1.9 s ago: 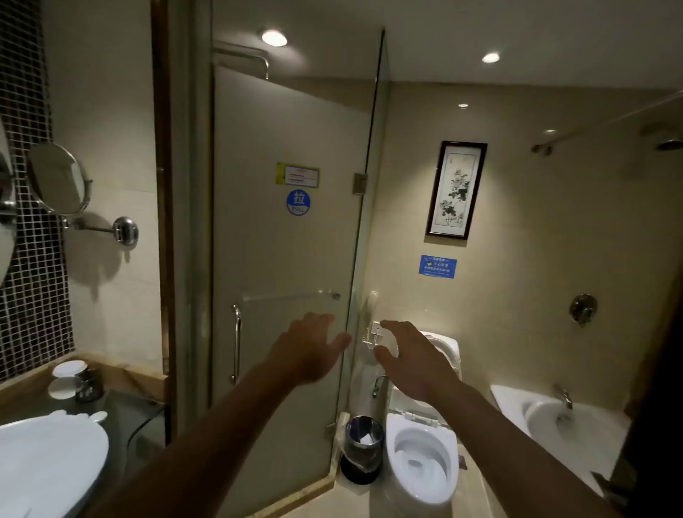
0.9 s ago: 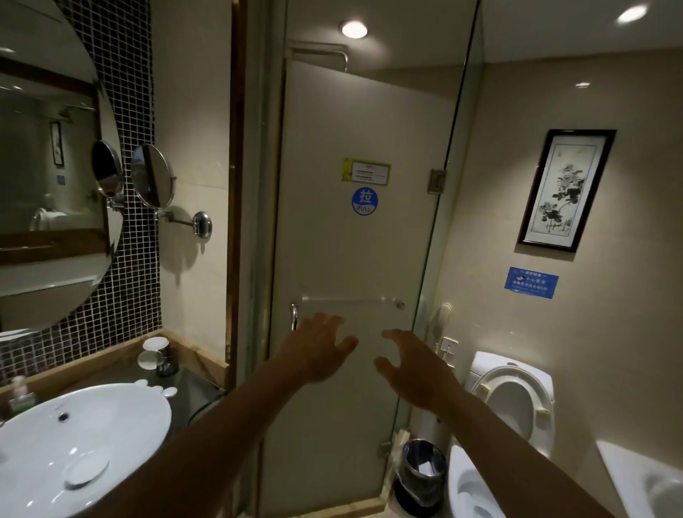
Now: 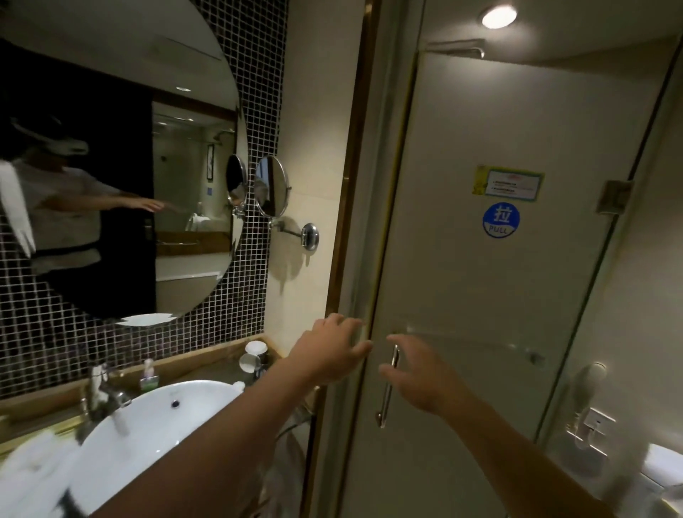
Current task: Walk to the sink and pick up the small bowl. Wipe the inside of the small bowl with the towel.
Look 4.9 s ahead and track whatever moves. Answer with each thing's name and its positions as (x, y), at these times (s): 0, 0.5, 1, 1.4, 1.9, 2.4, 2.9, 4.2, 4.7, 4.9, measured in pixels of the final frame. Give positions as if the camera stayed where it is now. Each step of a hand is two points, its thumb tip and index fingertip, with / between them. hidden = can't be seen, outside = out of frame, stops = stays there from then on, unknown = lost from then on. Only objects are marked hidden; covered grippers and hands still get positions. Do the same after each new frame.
small white shell-shaped bowl: (184, 463) (184, 463) (184, 463) (184, 463) (184, 463) (184, 463) (184, 463) (185, 460) (175, 430) (166, 415)
left hand: (372, 340)/(361, 319) (316, 332)/(304, 314) (270, 311)/(262, 297) (247, 302)/(240, 290) (232, 298)/(222, 289) (199, 300)/(190, 292) (177, 325)/(168, 321) (171, 456)/(166, 459) (160, 433)/(160, 427) (154, 426)/(152, 417)
right hand: (381, 366)/(388, 337) (324, 351)/(328, 325) (279, 327)/(284, 307) (254, 315)/(258, 298) (237, 309)/(239, 294) (207, 307)/(207, 292) (183, 323)/(182, 312) (192, 442)/(188, 448) (186, 419)/(184, 420) (175, 408)/(173, 401)

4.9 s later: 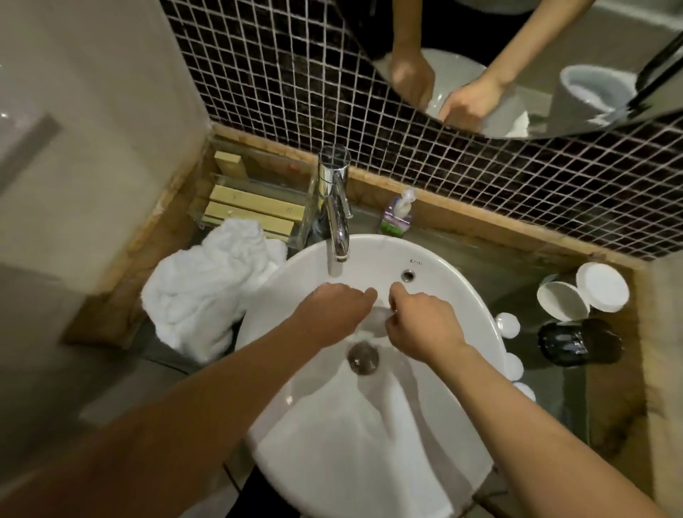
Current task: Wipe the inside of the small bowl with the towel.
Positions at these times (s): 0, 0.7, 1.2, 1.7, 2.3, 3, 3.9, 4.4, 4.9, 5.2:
small white shell-shaped bowl: (376, 319) (317, 314) (295, 291) (293, 287) (289, 294) (299, 294) (293, 296) (301, 300) (302, 292) (306, 290)
crumpled white towel: (209, 286) (209, 286) (192, 283) (205, 300) (207, 300) (203, 302) (196, 301) (204, 304) stops
left hand: (357, 313)/(363, 296) (261, 275)/(244, 240) (238, 258)/(233, 242) (289, 291)/(282, 278) (278, 276)/(274, 262) (291, 296)/(293, 302) (288, 283)/(290, 264) (293, 311)/(296, 283) (300, 314)/(312, 288) (296, 312)/(293, 274)
right hand: (395, 314)/(397, 304) (340, 295)/(339, 288) (317, 274)/(321, 269) (311, 278)/(305, 279) (311, 286)/(303, 287) (322, 285)/(315, 284) (312, 299)/(304, 284) (332, 293)/(316, 280) (328, 296)/(317, 280) (339, 291)/(325, 275)

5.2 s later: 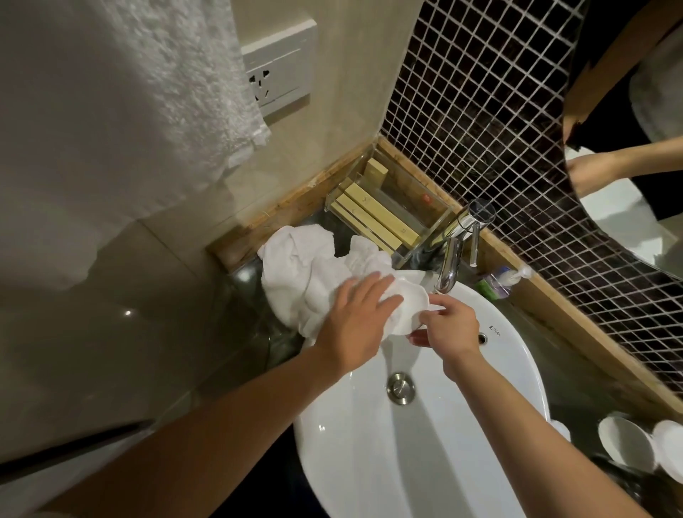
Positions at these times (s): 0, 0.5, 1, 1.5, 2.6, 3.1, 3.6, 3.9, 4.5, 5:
small white shell-shaped bowl: (404, 307) (400, 308) (402, 319) (402, 314) (408, 319) (397, 315) (397, 301) (394, 301) (399, 300) (482, 326)
crumpled white towel: (318, 278) (318, 280) (318, 277) (322, 281) (324, 282) (319, 277) (324, 265) (317, 260) (305, 264) (305, 264)
left hand: (383, 320)/(397, 288) (381, 318)/(399, 300) (395, 302)/(401, 285) (377, 333)/(401, 308) (406, 313)/(422, 294) (373, 311)/(384, 311) (318, 255)/(319, 252) (332, 285)/(353, 256) (389, 277)/(392, 265) (471, 295)/(483, 286)
right hand: (425, 321)/(419, 302) (410, 322)/(405, 307) (411, 329)/(403, 313) (415, 325)/(410, 306) (417, 333)/(416, 313) (416, 330)/(417, 308) (416, 317)/(420, 294) (411, 316)/(417, 293) (421, 313)/(420, 293) (492, 358)/(504, 341)

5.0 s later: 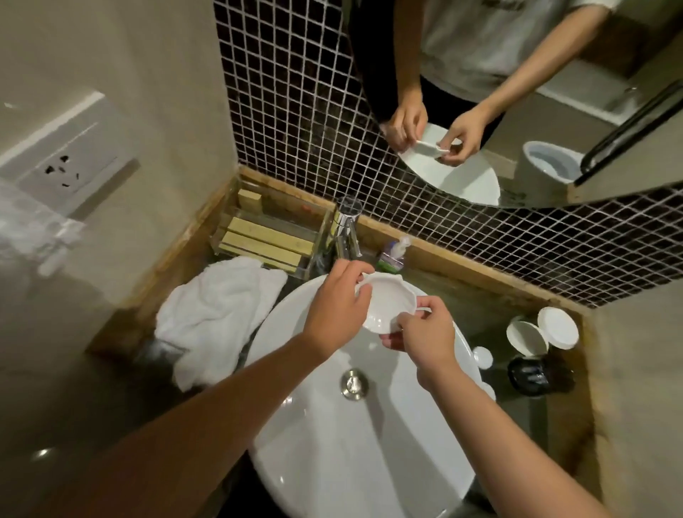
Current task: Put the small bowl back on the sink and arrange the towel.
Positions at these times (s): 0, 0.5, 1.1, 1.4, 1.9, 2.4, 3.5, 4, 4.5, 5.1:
small white shell-shaped bowl: (385, 303) (474, 320) (482, 307) (474, 310) (473, 305) stops
small round white soap: (488, 392) (488, 392) (488, 392) (488, 392) (488, 392) (488, 392) (493, 396) (482, 390) (481, 331) hidden
left hand: (366, 282)/(373, 270) (459, 288)/(466, 284) (480, 308)/(481, 303) (468, 312)/(473, 308) (467, 307)/(468, 305) (465, 308)/(469, 298) (491, 375)/(496, 355) (490, 337)/(494, 322) (468, 309)/(473, 296) (466, 308)/(470, 297)
right hand: (405, 326)/(408, 307) (490, 336)/(488, 322) (486, 317)/(491, 308) (478, 323)/(478, 319) (477, 318)/(477, 316) (479, 317)/(479, 314) (488, 404)/(497, 379) (478, 399)/(485, 375) (475, 340)/(481, 324) (473, 317)/(476, 314)

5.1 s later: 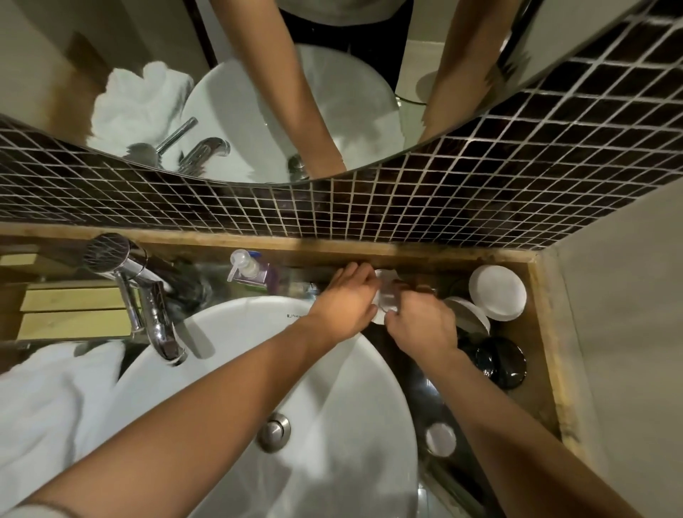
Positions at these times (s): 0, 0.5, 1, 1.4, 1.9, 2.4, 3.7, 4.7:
small round white soap: (441, 439) (441, 439) (431, 436) (430, 428) (401, 325) (375, 292) (393, 294) (396, 295)
left hand: (375, 301)/(381, 283) (398, 339)/(401, 317) (425, 423)/(430, 396) (419, 410)/(422, 388) (381, 322)/(382, 302) (361, 301)/(364, 283) (369, 302)/(377, 270) (396, 304)/(387, 272)
right hand: (389, 308)/(394, 300) (402, 339)/(406, 317) (434, 450)/(440, 419) (432, 440)/(438, 413) (400, 333)/(404, 308) (379, 302)/(376, 281) (396, 311)/(399, 284) (403, 298)/(397, 281)

